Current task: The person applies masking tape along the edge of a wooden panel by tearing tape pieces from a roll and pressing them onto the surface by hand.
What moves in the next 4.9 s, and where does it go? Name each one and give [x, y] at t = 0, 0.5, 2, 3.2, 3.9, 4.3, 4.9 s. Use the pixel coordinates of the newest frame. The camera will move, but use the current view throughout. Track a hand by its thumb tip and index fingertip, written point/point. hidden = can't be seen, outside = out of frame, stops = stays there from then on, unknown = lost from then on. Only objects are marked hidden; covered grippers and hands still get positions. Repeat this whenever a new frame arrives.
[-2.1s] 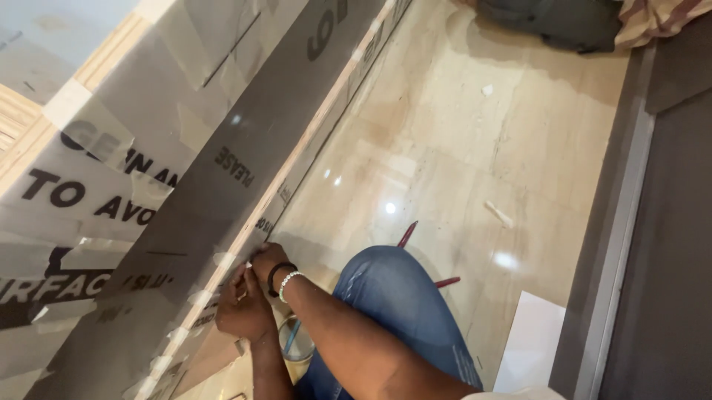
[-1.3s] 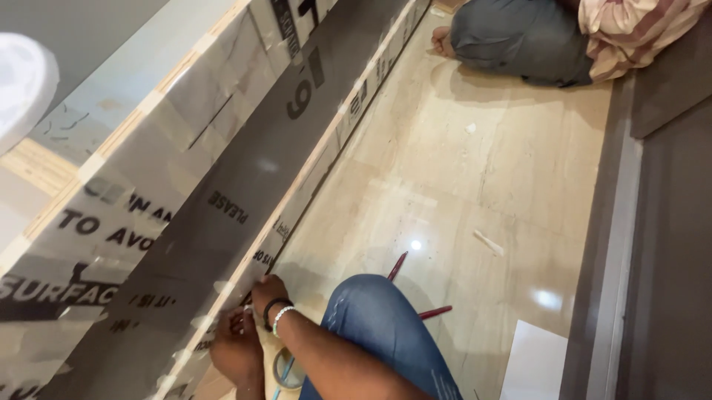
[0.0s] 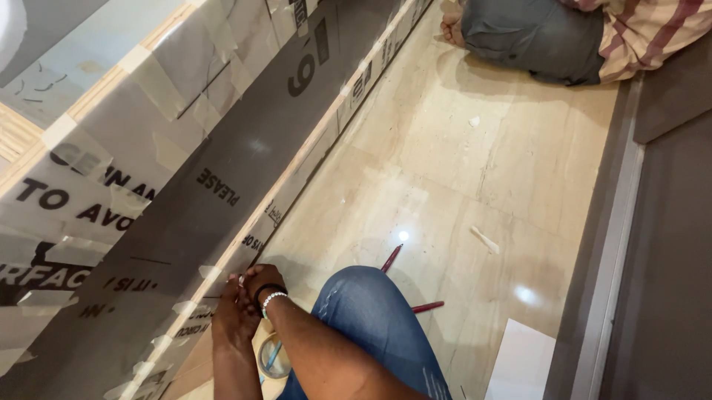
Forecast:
left hand: [229, 277]/[238, 282] [234, 285]/[238, 285] [196, 313]/[230, 293] [225, 321]/[233, 314] [189, 338]/[223, 309] [186, 337]/[222, 311] [184, 338]/[217, 309]
right hand: [246, 275]/[245, 278] [248, 276]/[248, 279] [252, 265]/[254, 277] [270, 247]/[250, 271] [256, 255]/[250, 275] [241, 276]/[248, 274] [221, 298]/[229, 295]

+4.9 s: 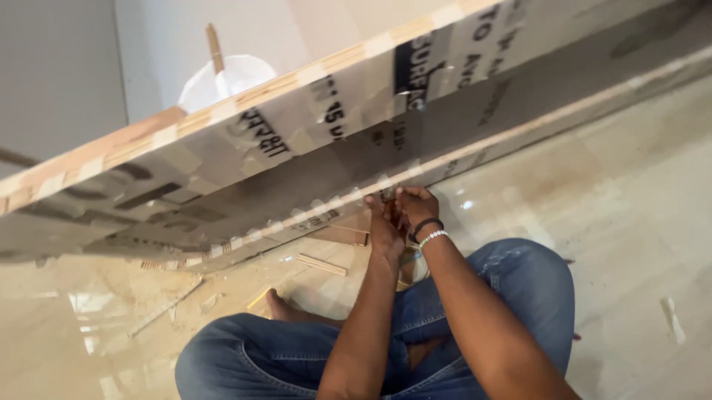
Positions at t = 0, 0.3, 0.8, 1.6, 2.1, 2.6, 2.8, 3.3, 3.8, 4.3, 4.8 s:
roll of masking tape: [412, 264] [412, 264] [409, 275] [394, 254] [401, 246] [411, 249] [393, 243] [392, 264] [398, 261] [399, 262] [411, 263]
piece of masking tape: hidden hidden hidden hidden hidden hidden hidden hidden hidden [398, 226] [383, 227]
left hand: [367, 196]/[397, 193] [375, 197]/[400, 193] [407, 255]/[405, 256] [400, 224]/[400, 225] [416, 227]/[397, 204] [403, 212]/[403, 209] [384, 206]/[385, 201] [380, 224]/[383, 220] [383, 222]/[381, 223] [382, 223]/[381, 221] [353, 215]/[357, 216]
right hand: [397, 188]/[401, 190] [394, 192]/[400, 190] [411, 195]/[417, 194] [413, 254]/[415, 208] [422, 221]/[429, 223] [420, 236]/[419, 229] [407, 237]/[402, 223] [407, 259]/[400, 247] [395, 254]/[399, 236] [412, 237]/[405, 227] [411, 231]/[403, 226]

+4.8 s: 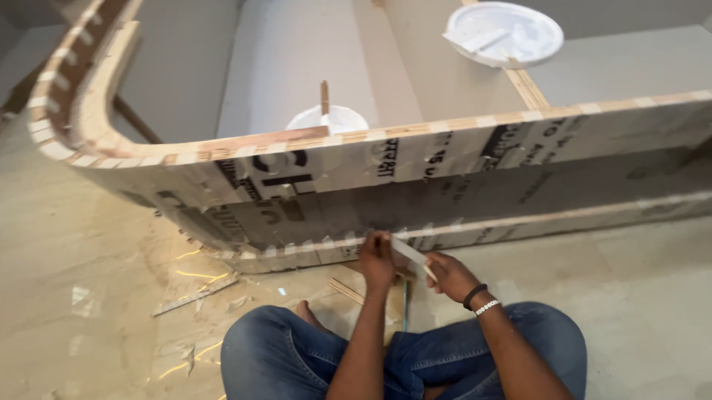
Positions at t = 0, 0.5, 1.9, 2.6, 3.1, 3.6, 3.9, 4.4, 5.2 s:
roll of masking tape: [431, 271] [436, 274] [387, 315] stops
piece of masking tape: [407, 251] [420, 248] [467, 247] [466, 244] [472, 238] [463, 244] [471, 233] hidden hidden
left hand: [387, 233]/[390, 236] [405, 241]/[406, 241] [478, 237]/[476, 233] [471, 239]/[472, 235] [475, 235]/[475, 232] [474, 235]/[475, 233] [468, 237]/[465, 233] [462, 244]/[456, 245] [427, 271]/[424, 268]
right hand: [429, 261]/[422, 258] [445, 253]/[435, 255] [456, 256]/[457, 262] [457, 250]/[465, 254] [465, 244]/[470, 248] [462, 243]/[454, 245] [510, 230]/[474, 234] [451, 246]/[445, 251] [460, 247]/[453, 253]

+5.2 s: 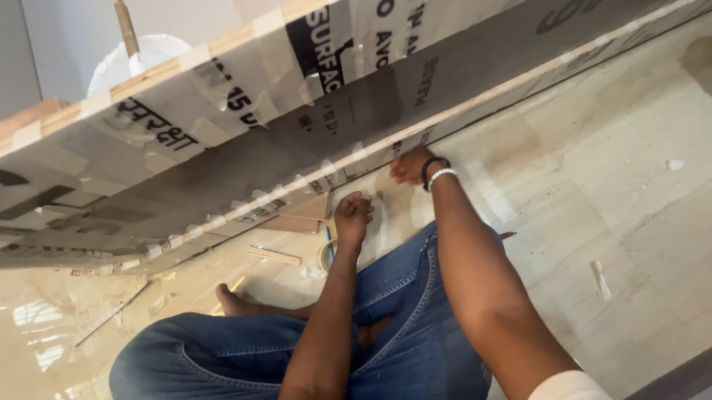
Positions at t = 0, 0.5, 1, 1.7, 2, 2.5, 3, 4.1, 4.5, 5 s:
roll of masking tape: [329, 257] [329, 257] [329, 257] [329, 257] [329, 257] [358, 258] [326, 225] [330, 208] [330, 205] [315, 200]
left hand: [365, 198]/[363, 195] [360, 190]/[358, 184] [362, 198]/[364, 195] [361, 196]/[364, 193] [373, 195]/[369, 191] [359, 256]/[355, 236] [328, 240]/[329, 221] [318, 205]/[311, 202] [320, 198]/[315, 195] [332, 200]/[316, 184]
right hand: [397, 158]/[391, 166] [404, 145]/[399, 153] [437, 150]/[395, 154] [445, 140]/[412, 142] [464, 138]/[431, 130] [416, 139]/[409, 146] [325, 232]/[331, 224] [338, 221]/[331, 205] [343, 215]/[340, 200] [334, 206]/[334, 203]

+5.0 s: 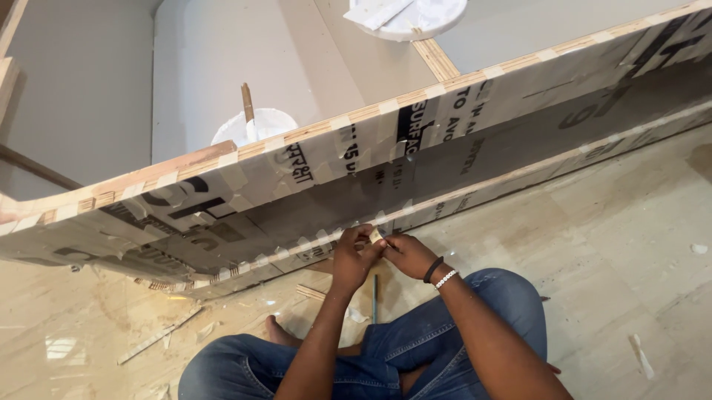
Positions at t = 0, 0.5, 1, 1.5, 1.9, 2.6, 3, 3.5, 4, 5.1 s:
roll of masking tape: [373, 238] [376, 251] [376, 242] [383, 255] [393, 262] [384, 300] stops
piece of masking tape: hidden hidden hidden [367, 237] [381, 239] [373, 239] [373, 243] [388, 239] [432, 212] [443, 199]
left hand: [383, 241]/[369, 227] [363, 229]/[363, 233] [370, 231]/[369, 232] [351, 221]/[350, 224] [371, 234]/[370, 232] [372, 242]/[359, 233] [374, 246]/[371, 243] [374, 244]/[372, 236] [391, 262]/[388, 251] [417, 228]/[424, 199]
right hand: [381, 248]/[380, 247] [386, 244]/[379, 215] [384, 252]/[373, 217] [381, 245]/[372, 246] [393, 239]/[389, 244] [383, 269]/[393, 256] [376, 246]/[374, 238] [385, 245]/[386, 244] [427, 216]/[431, 215] [426, 208]/[424, 209]

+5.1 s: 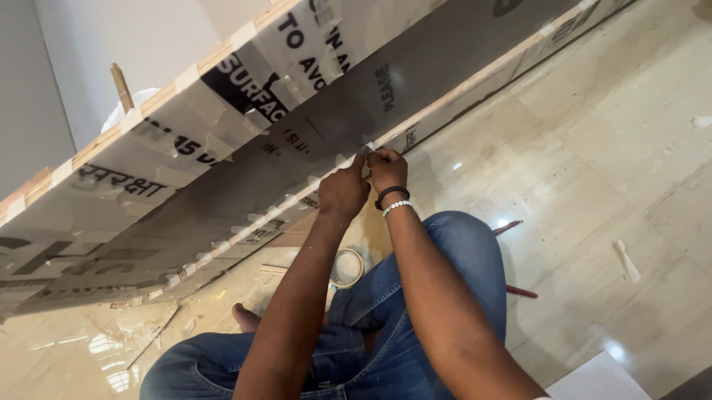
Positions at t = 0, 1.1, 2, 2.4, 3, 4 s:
roll of masking tape: [345, 267] [345, 267] [345, 267] [345, 267] [345, 267] [345, 241]
piece of masking tape: [370, 148] [381, 152] [356, 158] stops
left hand: [362, 184]/[362, 147] [365, 166]/[362, 157] [351, 238]/[341, 233] [342, 231]/[336, 232] [285, 215]/[300, 221] [335, 239]/[329, 235]
right hand: [372, 154]/[371, 156] [372, 164]/[364, 168] [382, 156]/[379, 159] [369, 151]/[375, 143] [338, 175]/[338, 179] [346, 275]/[335, 237]

